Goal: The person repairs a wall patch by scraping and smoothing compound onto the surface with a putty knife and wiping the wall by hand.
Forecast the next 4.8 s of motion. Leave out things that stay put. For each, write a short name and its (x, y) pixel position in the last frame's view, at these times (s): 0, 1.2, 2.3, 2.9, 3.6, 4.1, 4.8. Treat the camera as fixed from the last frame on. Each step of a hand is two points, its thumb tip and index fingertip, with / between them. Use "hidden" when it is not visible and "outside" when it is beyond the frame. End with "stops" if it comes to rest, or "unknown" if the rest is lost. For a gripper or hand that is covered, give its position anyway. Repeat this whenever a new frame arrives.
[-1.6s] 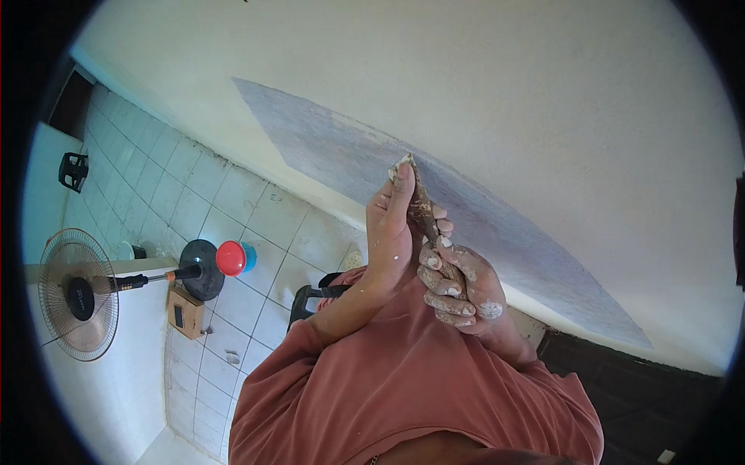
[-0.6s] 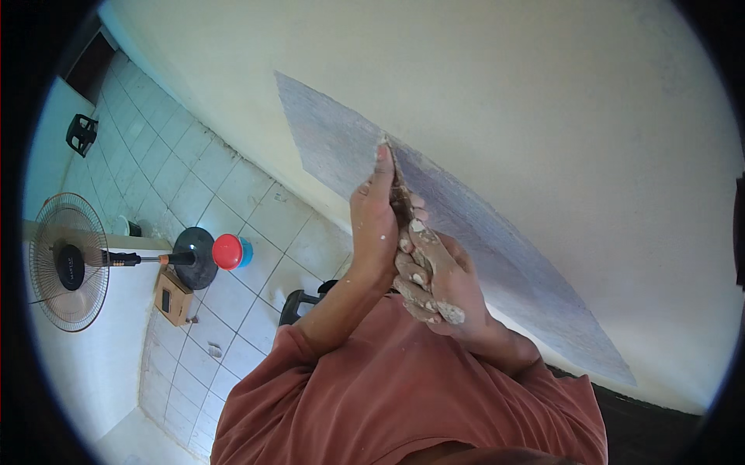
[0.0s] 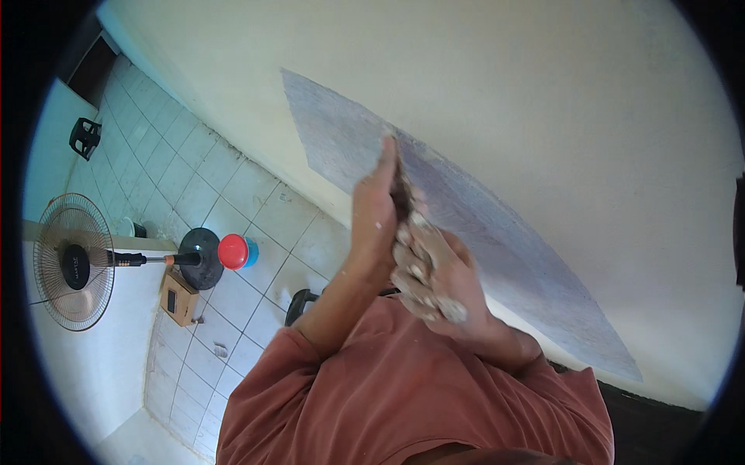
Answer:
putty knife: (404, 212) (419, 224) (447, 247) (418, 225) (429, 218) (442, 226) (442, 238)
left hand: (383, 138)/(408, 183) (405, 159)/(417, 194) (434, 177)/(445, 217) (403, 159)/(418, 196) (403, 150)/(428, 194) (419, 154)/(446, 206) (424, 167)/(449, 216)
right hand: (432, 226)/(413, 242) (431, 240)/(419, 252) (460, 252)/(446, 274) (441, 237)/(425, 260) (453, 238)/(439, 258) (464, 238)/(449, 258) (467, 255)/(447, 266)

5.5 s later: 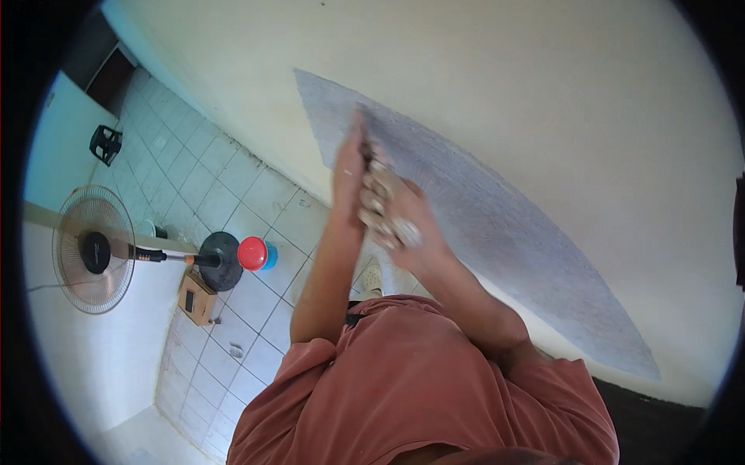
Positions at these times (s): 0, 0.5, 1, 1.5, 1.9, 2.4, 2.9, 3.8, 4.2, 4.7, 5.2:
putty knife: (368, 158) (455, 239) (507, 269) (489, 243) (482, 251) (455, 233) (493, 261) (482, 250) (460, 227) (468, 237) (451, 220)
left hand: (354, 113)/(374, 144) (445, 189)/(455, 216) (499, 219)/(504, 244) (478, 190)/(488, 221) (468, 195)/(481, 225) (445, 172)/(456, 207) (487, 207)/(493, 239) (464, 190)/(478, 222) (447, 170)/(460, 203) (453, 172)/(460, 207) (438, 158)/(451, 190)
right hand: (378, 166)/(373, 186) (468, 246)/(463, 265) (523, 278)/(514, 295) (511, 254)/(499, 273) (490, 262)/(479, 283) (471, 241)/(462, 262) (506, 272)/(494, 294) (487, 262)/(481, 283) (475, 239)/(462, 261) (481, 248)/(468, 270) (461, 228)/(453, 252)

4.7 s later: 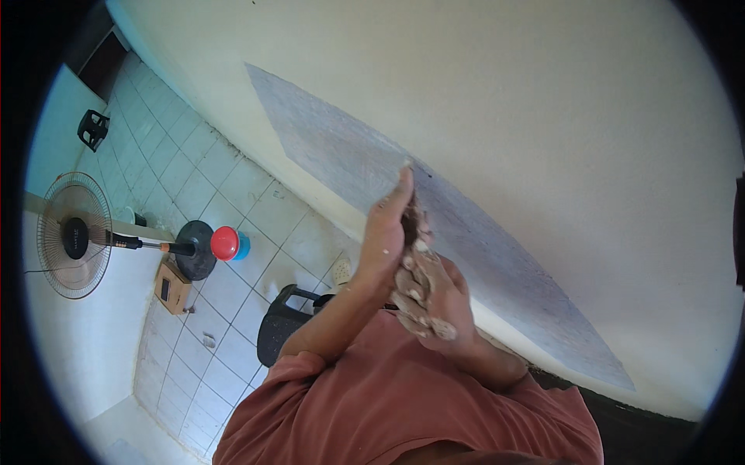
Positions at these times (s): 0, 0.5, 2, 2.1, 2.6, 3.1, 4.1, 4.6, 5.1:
putty knife: (411, 232) (391, 214) (344, 178) (374, 202) (326, 175) (300, 144) (429, 282) (480, 368) (552, 337)
left hand: (400, 163)/(406, 201) (382, 148)/(397, 183) (337, 136)/(359, 167) (363, 156)/(381, 187) (321, 143)/(338, 172) (297, 103)/(313, 141) (458, 236)/(470, 203) (447, 199)/(415, 167) (379, 356)/(374, 339)
right hand: (423, 246)/(408, 268) (402, 223)/(391, 247) (351, 187)/(343, 207) (374, 209)/(367, 228) (330, 170)/(327, 186) (310, 152)/(299, 172) (424, 293)/(416, 304) (474, 375)/(466, 379) (542, 347)/(531, 338)

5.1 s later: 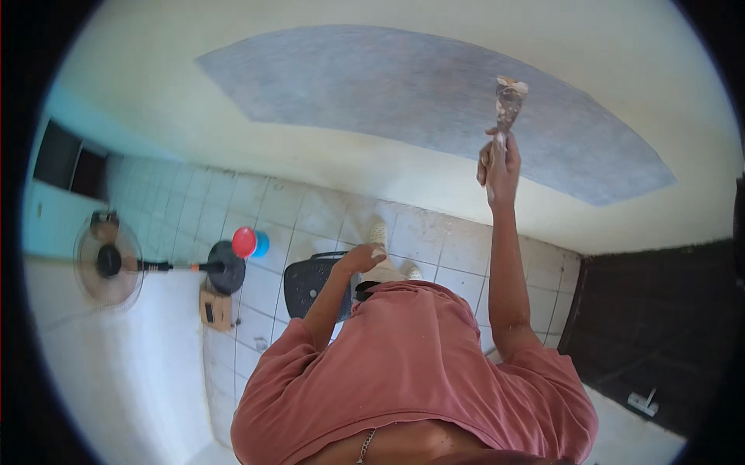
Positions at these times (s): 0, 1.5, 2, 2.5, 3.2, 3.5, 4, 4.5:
putty knife: (504, 122) (364, 99) (352, 107) (336, 91) (356, 91) (353, 90) (344, 89) (357, 109)
left hand: (387, 256)/(380, 247) (348, 77)/(364, 92) (339, 84)/(351, 103) (321, 69)/(335, 86) (340, 70)/(356, 88) (332, 67)/(349, 84) (321, 69)/(345, 80) (309, 84)/(290, 82)
right hand: (499, 134)/(487, 136) (371, 116)/(378, 115) (351, 121)/(360, 117) (343, 107)/(347, 105) (363, 106)/(366, 111) (360, 106)/(363, 111) (362, 91)/(355, 103) (368, 114)/(356, 121)

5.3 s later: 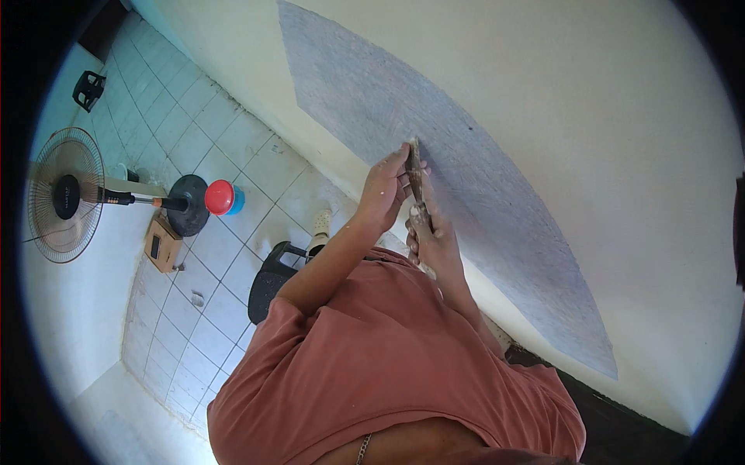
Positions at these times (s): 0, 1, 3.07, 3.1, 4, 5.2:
putty knife: (419, 195) (419, 186) (408, 205) (408, 205) (415, 178) (395, 139)
left hand: (402, 146)/(420, 160) (417, 149)/(428, 169) (398, 153)/(409, 171) (399, 154)/(409, 172) (397, 123)/(411, 146) (379, 149)/(382, 106)
right hand: (415, 218)/(427, 181) (420, 215)/(418, 185) (405, 227)/(407, 214) (407, 230)/(409, 217) (416, 207)/(416, 194) (404, 163)/(400, 142)

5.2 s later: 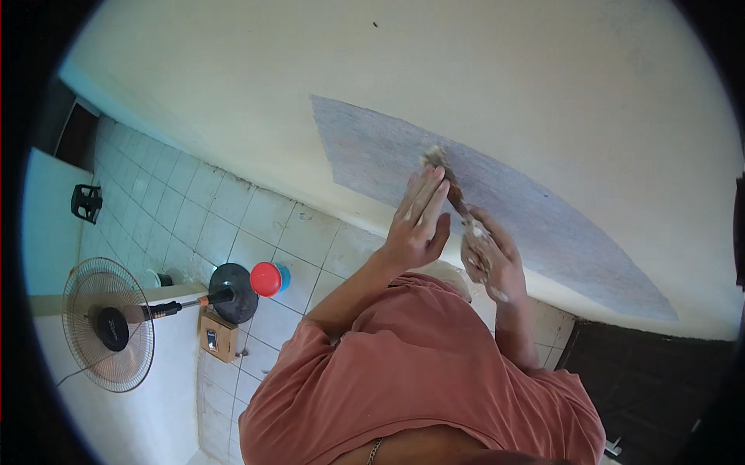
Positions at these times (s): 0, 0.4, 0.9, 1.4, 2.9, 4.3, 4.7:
putty knife: (461, 207) (437, 193) (422, 199) (418, 196) (368, 181) (407, 225) (399, 221)
left hand: (444, 216)/(443, 182) (452, 191)/(420, 154) (427, 177)/(405, 147) (408, 170)/(389, 142) (361, 177)/(349, 142) (415, 187)/(431, 189) (405, 179)/(430, 186)
right hand: (478, 228)/(464, 207) (455, 207)/(430, 210) (444, 213)/(425, 223) (435, 207)/(421, 220) (386, 195)/(374, 212) (421, 208)/(401, 210) (409, 199)/(395, 199)

